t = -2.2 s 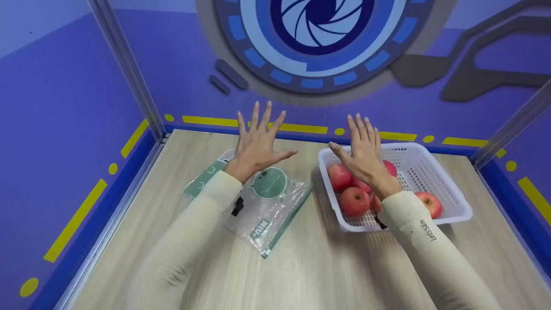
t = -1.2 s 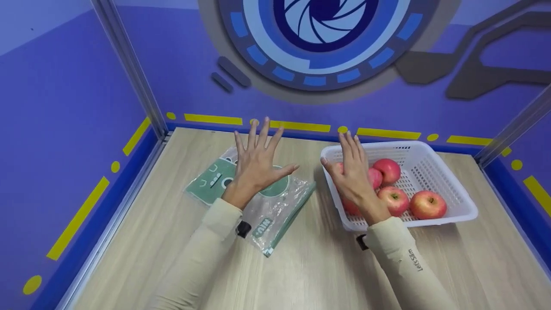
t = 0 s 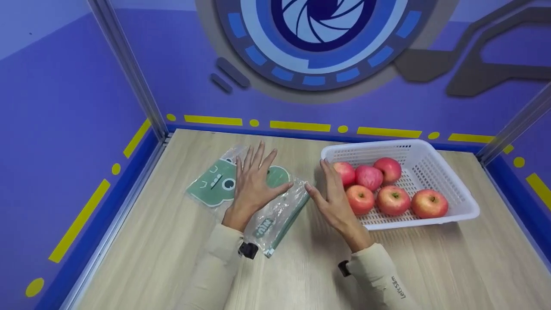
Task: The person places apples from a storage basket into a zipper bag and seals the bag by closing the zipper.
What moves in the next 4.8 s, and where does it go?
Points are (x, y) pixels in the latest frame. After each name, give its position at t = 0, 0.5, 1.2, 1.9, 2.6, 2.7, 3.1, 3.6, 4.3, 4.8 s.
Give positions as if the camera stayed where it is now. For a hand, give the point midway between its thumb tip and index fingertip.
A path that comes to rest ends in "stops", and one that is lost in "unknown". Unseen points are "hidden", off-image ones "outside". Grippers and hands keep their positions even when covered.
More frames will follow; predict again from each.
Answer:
clear zipper bag with green cartoon print: (253, 200) (253, 200) (253, 200) (253, 195) (252, 189) (253, 187) (257, 174) (274, 165) (276, 162) (278, 170)
left hand: (287, 170) (286, 177) (290, 194) (292, 217) (288, 196) (288, 192) (291, 180) (277, 161) stops
right hand: (317, 176) (305, 190) (310, 200) (308, 205) (300, 194) (300, 191) (301, 176) (312, 162) (323, 163) (327, 167)

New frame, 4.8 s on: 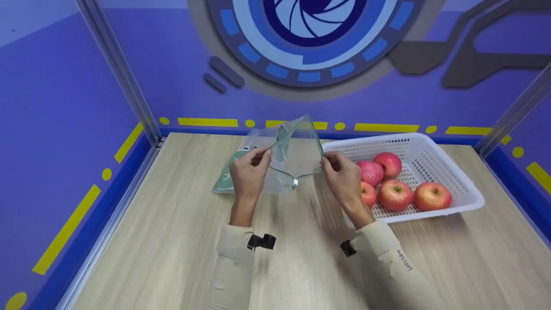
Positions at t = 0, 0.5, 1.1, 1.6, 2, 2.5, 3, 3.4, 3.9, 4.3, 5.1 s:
clear zipper bag with green cartoon print: (277, 160) (283, 161) (284, 160) (288, 153) (284, 165) (281, 170) stops
left hand: (273, 155) (280, 150) (278, 150) (259, 146) (265, 147) (273, 151) (277, 151) stops
right hand: (326, 163) (332, 162) (336, 159) (345, 156) (340, 158) (332, 161) (360, 157) (368, 159) (369, 163) (370, 167) (370, 173)

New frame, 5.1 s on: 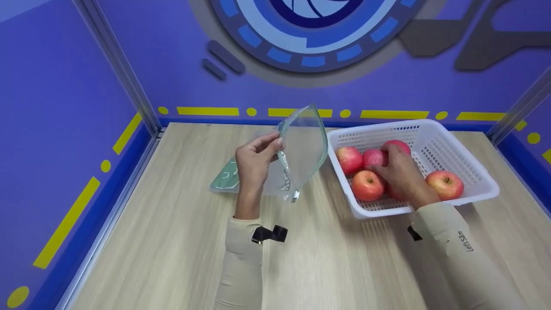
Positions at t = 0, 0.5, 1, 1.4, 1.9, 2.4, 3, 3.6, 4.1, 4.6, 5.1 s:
clear zipper bag with green cartoon print: (283, 160) (283, 160) (282, 160) (283, 160) (284, 160) (284, 161) (281, 165) (276, 167) (277, 165) (278, 165) (276, 172)
pinkish-red apple: (375, 160) (375, 160) (375, 160) (374, 151) (360, 138) (335, 131) (317, 142) (258, 182) (266, 174) (262, 175) (260, 184)
left hand: (283, 140) (283, 140) (282, 140) (284, 140) (285, 141) (286, 142) (287, 139) (272, 133) (266, 142) (267, 136) (282, 139)
right hand: (377, 162) (377, 160) (377, 159) (380, 149) (366, 137) (344, 132) (322, 143) (328, 155) (335, 140) (336, 143) (340, 142)

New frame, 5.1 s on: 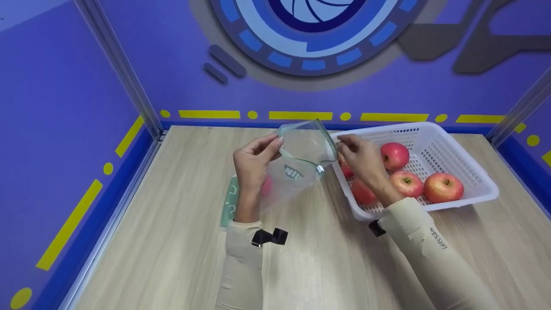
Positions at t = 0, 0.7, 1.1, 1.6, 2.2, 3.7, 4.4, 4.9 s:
red-yellow apple: (345, 166) (345, 166) (345, 166) (350, 161) (351, 163) (353, 154) (351, 141) (351, 134)
right hand: (341, 145) (359, 147) (358, 154) (352, 161) (356, 164) (359, 154) (360, 143) (361, 135)

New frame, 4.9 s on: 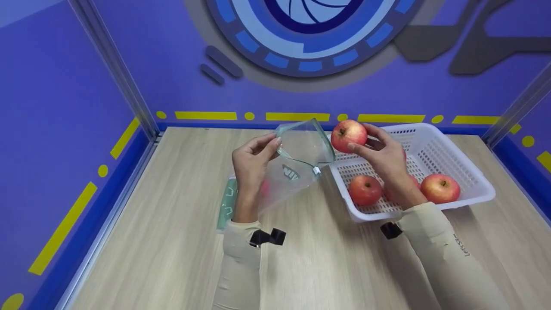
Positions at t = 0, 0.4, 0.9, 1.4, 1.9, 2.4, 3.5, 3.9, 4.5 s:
red-yellow apple: (349, 136) (343, 134) (325, 146) (319, 153) (280, 190) (257, 195) (273, 186) stops
left hand: (281, 141) (283, 142) (283, 142) (282, 142) (279, 139) (268, 135) (277, 141) stops
right hand: (358, 137) (353, 136) (334, 148) (325, 153) (325, 156) (323, 162) (338, 142) (359, 139) (383, 144)

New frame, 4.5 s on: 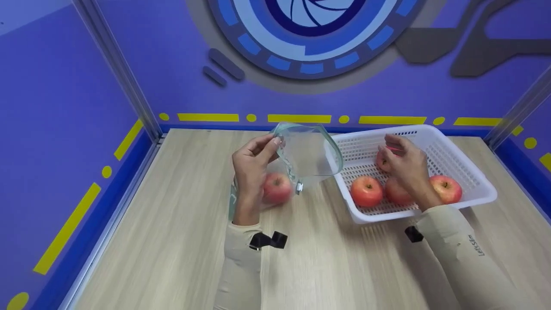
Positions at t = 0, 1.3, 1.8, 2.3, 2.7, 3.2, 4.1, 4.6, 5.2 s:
deep red apple: (389, 159) (390, 160) (387, 162) (385, 164) (382, 163) (378, 156) (364, 140) (351, 139) (338, 148)
right hand: (384, 146) (394, 157) (392, 160) (388, 162) (388, 160) (385, 153) (375, 135) (363, 136) (350, 144)

